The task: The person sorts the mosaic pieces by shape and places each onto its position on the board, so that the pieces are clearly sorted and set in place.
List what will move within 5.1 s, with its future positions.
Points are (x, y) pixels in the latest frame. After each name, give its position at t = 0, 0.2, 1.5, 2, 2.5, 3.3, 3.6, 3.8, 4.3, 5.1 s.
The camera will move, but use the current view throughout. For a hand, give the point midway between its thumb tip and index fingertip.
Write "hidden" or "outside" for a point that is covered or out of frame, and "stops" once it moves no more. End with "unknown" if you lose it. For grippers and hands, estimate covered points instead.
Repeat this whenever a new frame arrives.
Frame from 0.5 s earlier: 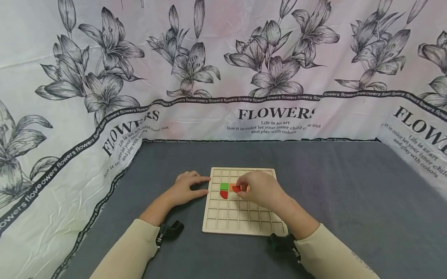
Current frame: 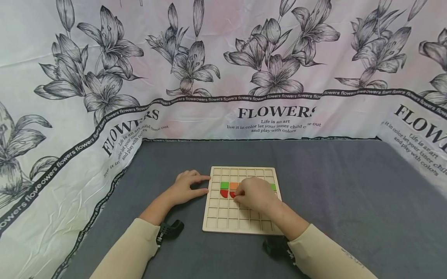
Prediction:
red quarter-circle piece: hidden hidden hidden (290, 216) (285, 207) (285, 207) (285, 207) (281, 204) (281, 186) (254, 179)
red quarter-circle piece: hidden hidden hidden hidden (303, 217) (285, 187) stops
red quarter-circle piece: hidden hidden (303, 233) (303, 233) (303, 233) (294, 201) (291, 190) hidden hidden hidden
red quarter-circle piece: hidden hidden (317, 236) (318, 232) (319, 228) (304, 199) (299, 189) stops
right hand: (238, 199) (239, 197) (298, 210) (294, 218) (314, 232) (293, 191) (293, 192) (290, 201) (284, 188) (256, 184)

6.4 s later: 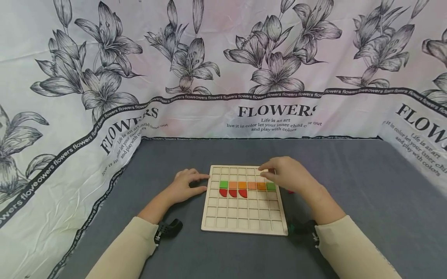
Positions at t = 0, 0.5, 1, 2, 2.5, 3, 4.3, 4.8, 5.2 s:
red quarter-circle piece: (284, 182) (284, 181) (283, 175) (254, 193) stops
red quarter-circle piece: hidden (291, 189) (291, 189) hidden hidden hidden (279, 179) (263, 192) (263, 194)
right hand: (264, 174) (286, 178) (287, 178) (261, 193) (260, 198) (263, 190) (284, 180) (271, 193) (269, 196)

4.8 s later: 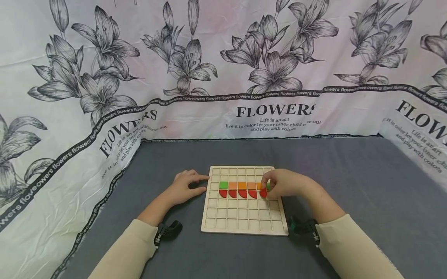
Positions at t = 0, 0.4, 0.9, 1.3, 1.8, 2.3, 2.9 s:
right hand: (270, 193) (269, 195) (269, 195) (279, 182) (297, 184) (295, 176) unknown

